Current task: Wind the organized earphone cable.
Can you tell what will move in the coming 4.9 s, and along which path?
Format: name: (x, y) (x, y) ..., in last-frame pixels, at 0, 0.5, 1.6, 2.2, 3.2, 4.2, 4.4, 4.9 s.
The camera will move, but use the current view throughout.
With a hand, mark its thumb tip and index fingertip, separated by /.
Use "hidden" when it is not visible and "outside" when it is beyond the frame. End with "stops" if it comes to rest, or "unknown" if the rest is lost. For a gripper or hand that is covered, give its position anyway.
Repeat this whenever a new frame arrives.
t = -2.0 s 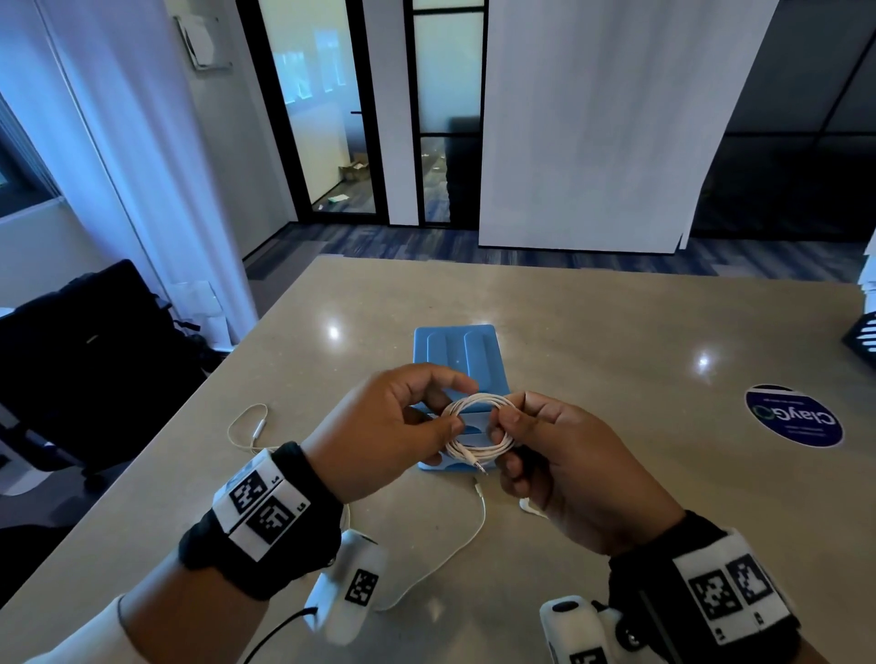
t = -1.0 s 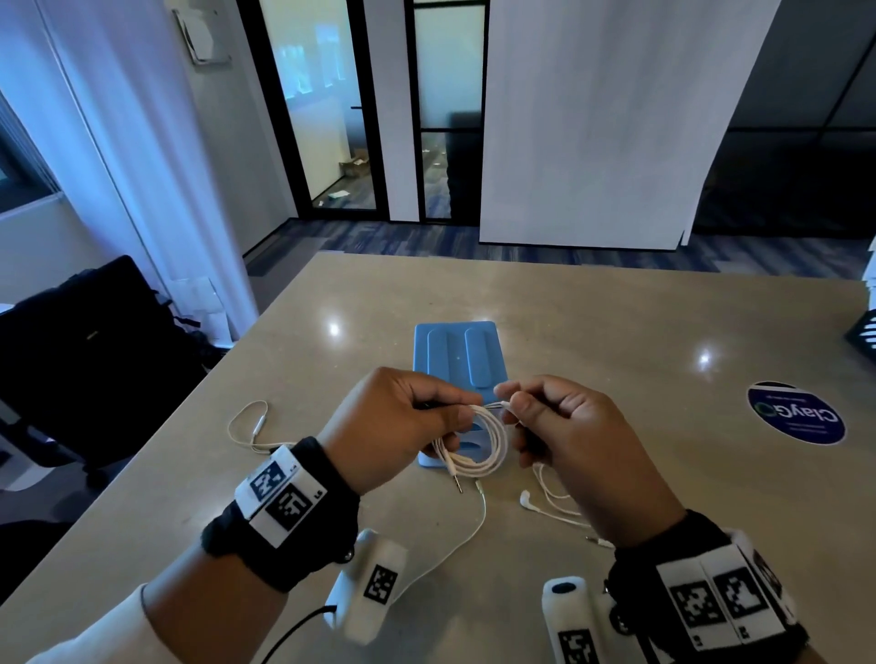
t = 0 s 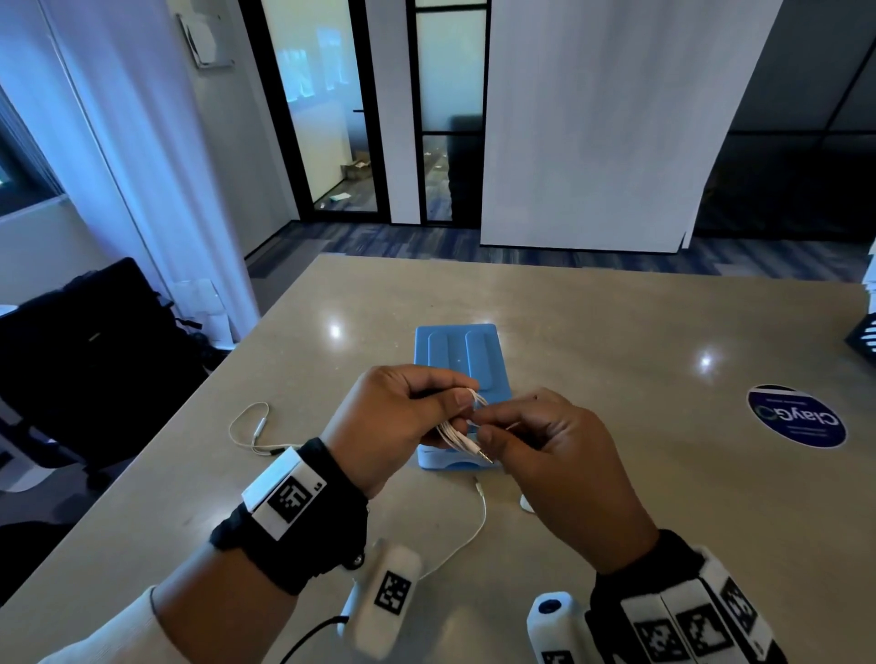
white wired earphones: (464, 431) (476, 455) (468, 459) (466, 465) (474, 459) (455, 453) (456, 452) (421, 477)
translucent drawer of the blue storage box: (472, 420) (472, 420) (472, 420) (472, 420) (472, 420) (472, 420) (472, 420) (449, 415)
left hand: (464, 396)/(477, 386) (473, 423)/(490, 411) (473, 432)/(486, 422) (486, 431)/(486, 420) (473, 459)/(477, 436) (453, 433)/(456, 423) (453, 432)/(460, 418) (428, 457)/(432, 450)
right hand: (481, 433)/(472, 422) (471, 438)/(474, 435) (498, 445)/(491, 435) (469, 461)/(503, 432) (477, 453)/(491, 437) (485, 442)/(502, 439) (486, 436)/(496, 436) (473, 435)/(468, 437)

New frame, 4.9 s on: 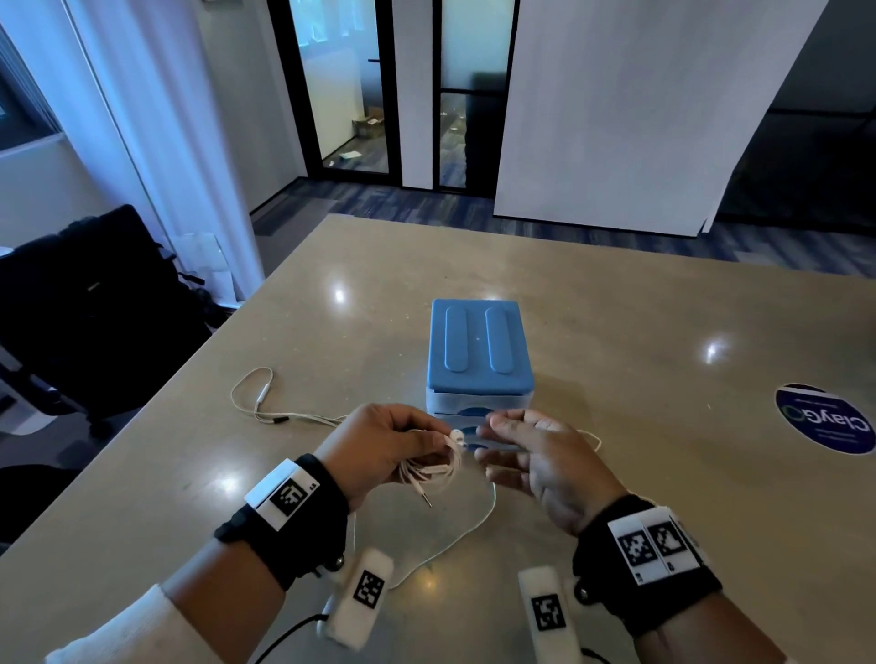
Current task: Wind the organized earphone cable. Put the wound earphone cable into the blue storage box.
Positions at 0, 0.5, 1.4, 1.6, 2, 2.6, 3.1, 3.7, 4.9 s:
white wired earphones: (435, 463) (421, 394) (486, 427) (494, 430) (496, 441) (479, 419) (473, 410) (467, 401) (465, 403)
white wired earphones: (591, 440) (591, 440) (591, 440) (591, 440) (591, 440) (591, 440) (591, 440) (602, 483) (613, 523)
translucent drawer of the blue storage box: (478, 405) (483, 414) (479, 450) (489, 454) (507, 463) stops
left hand: (443, 442)/(449, 435) (425, 375)/(429, 371) (500, 408)/(504, 406) (500, 423)/(505, 425) (492, 422)/(498, 424) (506, 479)/(489, 447) (523, 454)/(491, 391) (482, 470)/(482, 418) (524, 544)/(511, 533)
right hand: (492, 421)/(485, 422) (479, 423)/(473, 418) (501, 484)/(504, 473) (508, 488)/(504, 478) (510, 443)/(505, 433) (504, 435)/(497, 422) (509, 440)/(502, 421) (605, 464)/(592, 460) (658, 571)/(637, 568)

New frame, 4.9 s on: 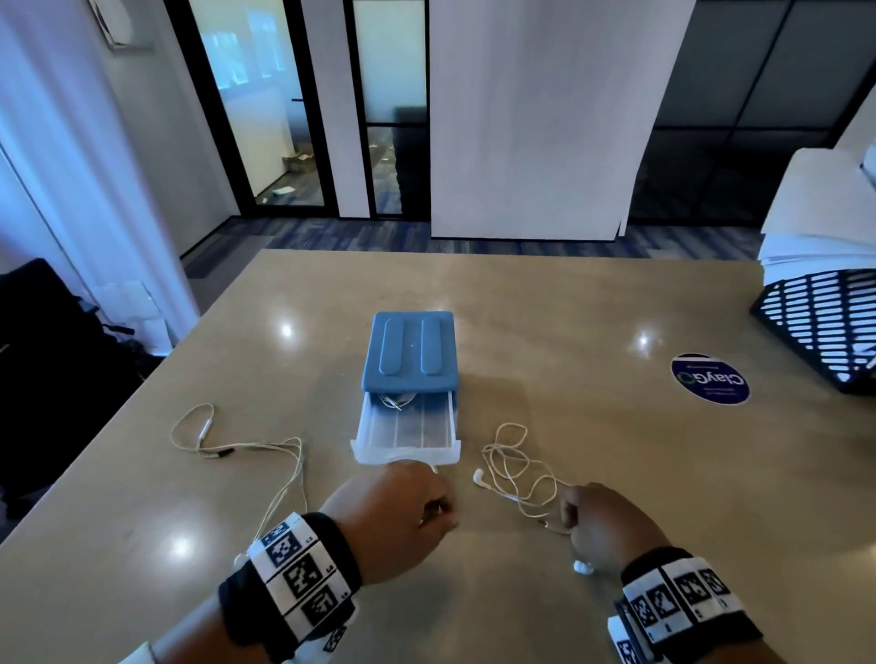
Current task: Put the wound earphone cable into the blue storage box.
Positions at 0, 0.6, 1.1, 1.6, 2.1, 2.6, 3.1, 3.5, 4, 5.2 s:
white wired earphones: (519, 475) (513, 473) (509, 482) (500, 503) (424, 439) (465, 448) (409, 402) (443, 424) (448, 438) (428, 412)
left hand: (458, 514)/(449, 509) (456, 531)/(455, 512) (464, 529)/(463, 509) (495, 448)/(501, 470) (384, 314)/(411, 303) (442, 453)/(473, 460) (388, 343)/(411, 324) (430, 405)/(459, 404) (429, 440)/(446, 453) (417, 415)/(427, 435)
right hand: (586, 527)/(569, 527) (577, 534)/(563, 529) (574, 525)/(573, 529) (517, 436)/(524, 440) (434, 476)/(425, 467) (485, 408)/(484, 416) (439, 457)/(417, 444) (487, 396)/(469, 389) (480, 409)/(477, 416) (454, 409)/(453, 425)

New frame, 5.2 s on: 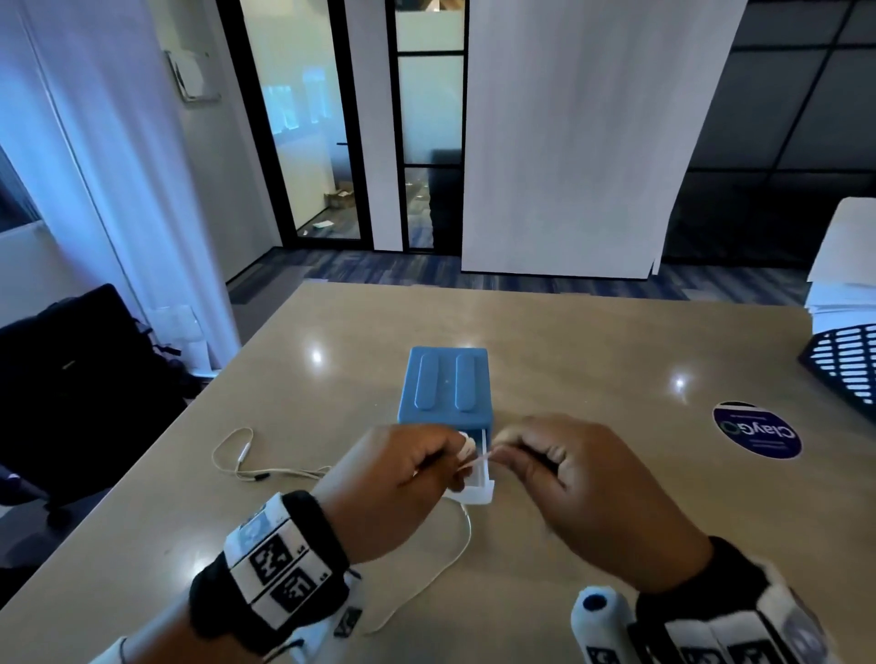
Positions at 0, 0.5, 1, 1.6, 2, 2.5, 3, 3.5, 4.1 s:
white wired earphones: (469, 452) (449, 409) (480, 471) (468, 481) (480, 488) (474, 499) (482, 541) (503, 485) (481, 475)
left hand: (456, 453)/(464, 474) (438, 398)/(461, 381) (476, 479)/(485, 476) (475, 484)/(498, 473) (490, 493)/(511, 485) (483, 506)/(499, 478) (477, 554)/(493, 477) (503, 481)/(525, 472) (475, 464)/(492, 462)
right hand: (495, 450)/(493, 466) (463, 465)/(447, 474) (469, 480)/(456, 478) (492, 498)/(469, 479) (504, 481)/(470, 486) (497, 499)/(508, 508) (502, 559)/(519, 559) (505, 478)/(520, 494) (493, 481)/(480, 451)

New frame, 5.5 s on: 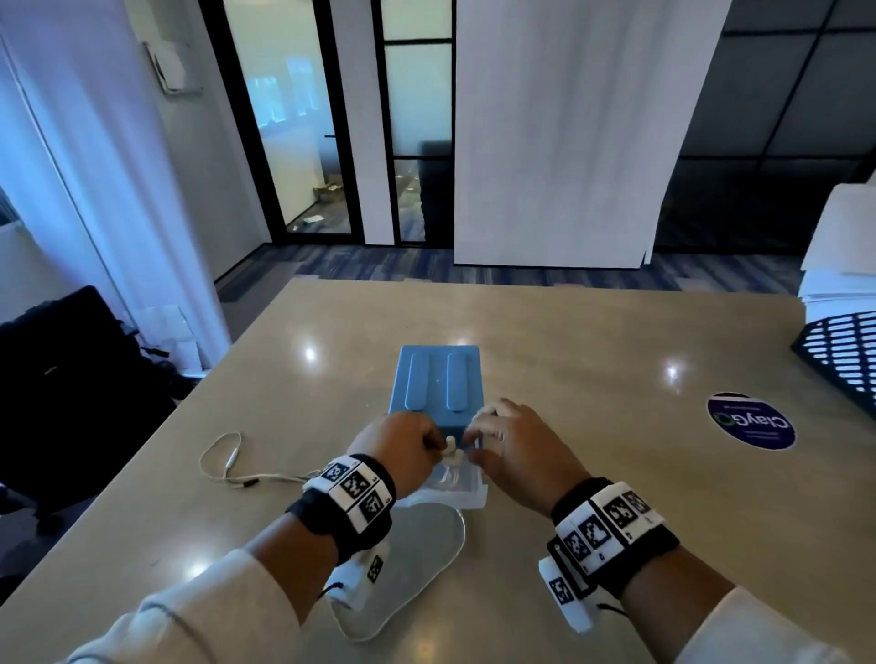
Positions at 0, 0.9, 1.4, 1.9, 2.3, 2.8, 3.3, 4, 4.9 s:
white wired earphones: (452, 456) (446, 465) (441, 441) (452, 440) stops
white earphones with black clip: (256, 478) (256, 478) (256, 478) (307, 505) (298, 514) (286, 510) (464, 453) (480, 550) (425, 572)
left hand: (440, 445)/(443, 444) (425, 442)/(436, 447) (426, 479)/(432, 460) (322, 517)/(330, 503) (392, 626)/(390, 612) (430, 501)/(433, 523) (460, 437)/(485, 448) (477, 524)/(473, 537) (443, 492)/(447, 496)
right hand: (471, 453)/(465, 448) (453, 509)/(448, 488) (425, 491)/(454, 455) (438, 525)/(450, 527) (467, 565)/(462, 564) (509, 516)/(505, 522) (468, 519)/(452, 442) (510, 435)/(527, 462) (502, 468)/(542, 499)

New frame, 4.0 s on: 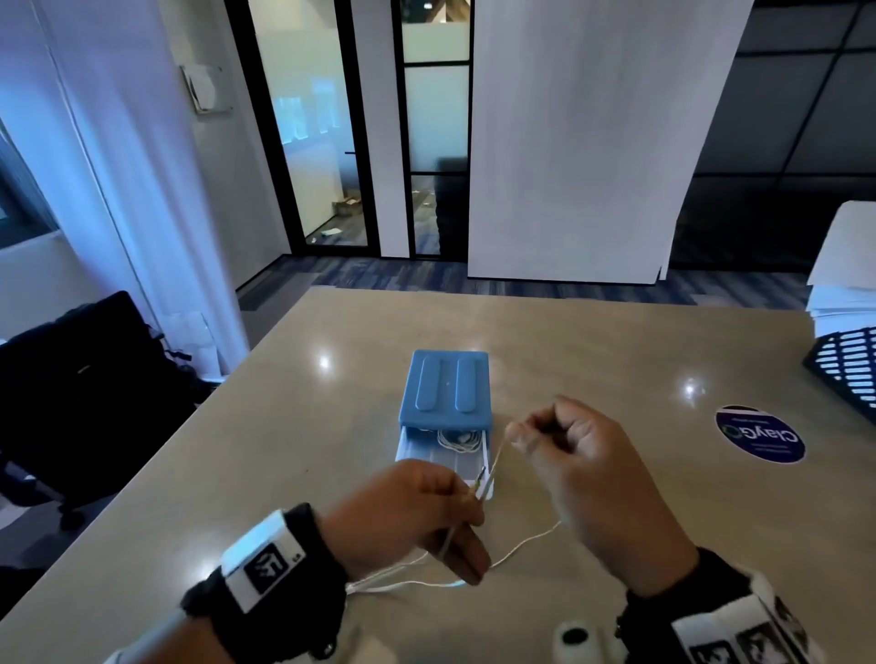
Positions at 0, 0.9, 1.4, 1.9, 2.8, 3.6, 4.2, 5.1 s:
white earphones with black clip: (476, 507) (435, 533) (432, 508) (443, 507) (438, 521) (432, 488) (429, 464) (428, 429)
left hand: (480, 511)/(476, 525) (448, 481)/(452, 484) (404, 403)/(436, 396) (394, 400)/(424, 391) (413, 428)/(430, 436) (377, 374)/(397, 365) (431, 457)/(458, 441) (417, 396)/(447, 393)
right hand: (512, 429)/(527, 455) (505, 464)/(543, 494) (453, 489)/(453, 518) (471, 506)/(458, 527) (480, 481)/(516, 514) (461, 508)/(473, 542) (444, 470)/(431, 488) (460, 482)/(466, 519)

